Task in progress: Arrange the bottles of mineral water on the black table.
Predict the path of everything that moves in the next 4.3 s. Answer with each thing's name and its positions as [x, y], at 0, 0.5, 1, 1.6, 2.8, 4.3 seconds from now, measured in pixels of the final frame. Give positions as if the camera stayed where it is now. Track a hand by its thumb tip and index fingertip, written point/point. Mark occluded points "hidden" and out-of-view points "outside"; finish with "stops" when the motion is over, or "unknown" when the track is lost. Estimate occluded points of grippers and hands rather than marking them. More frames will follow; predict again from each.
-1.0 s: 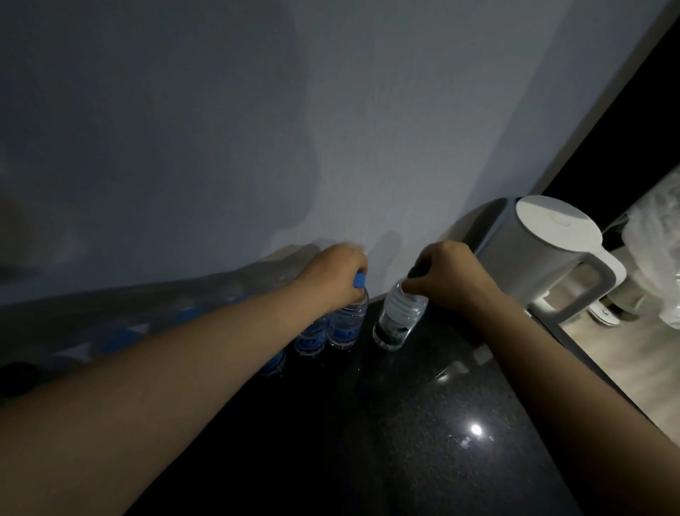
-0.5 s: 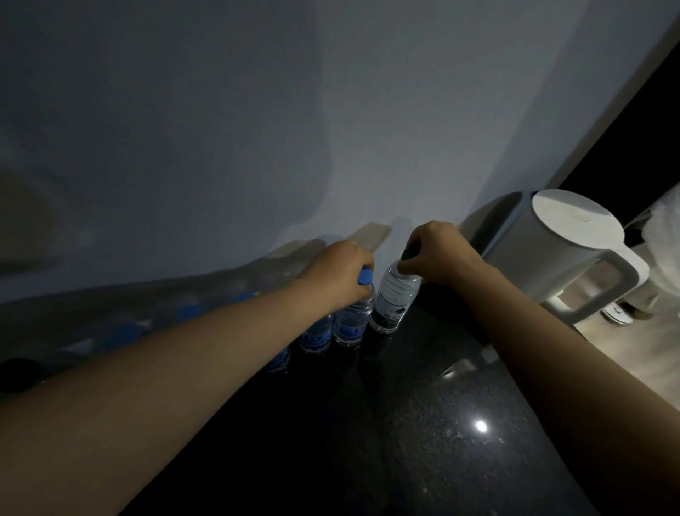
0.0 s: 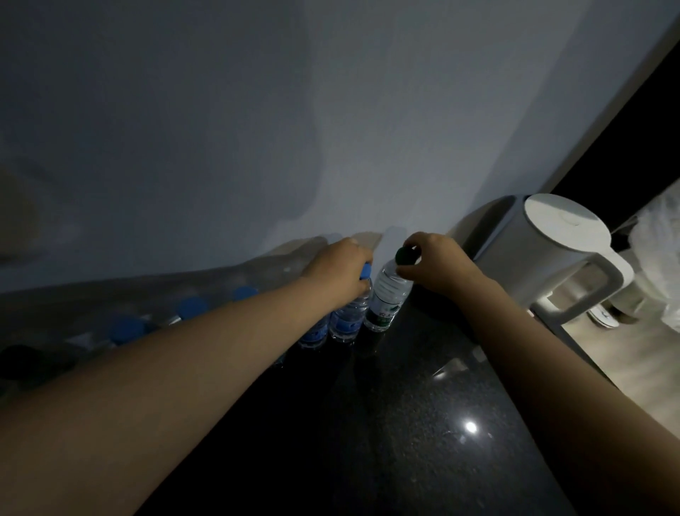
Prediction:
blue-capped water bottle: hidden hidden outside outside [495, 432] [424, 298]
left hand: [369, 277]/[369, 261] [367, 302]/[365, 279] outside outside outside/[353, 498] [340, 386]/[341, 365]
right hand: [399, 267]/[403, 245] [471, 400]/[469, 360] outside outside [503, 398]/[506, 372] [433, 273]/[440, 262]

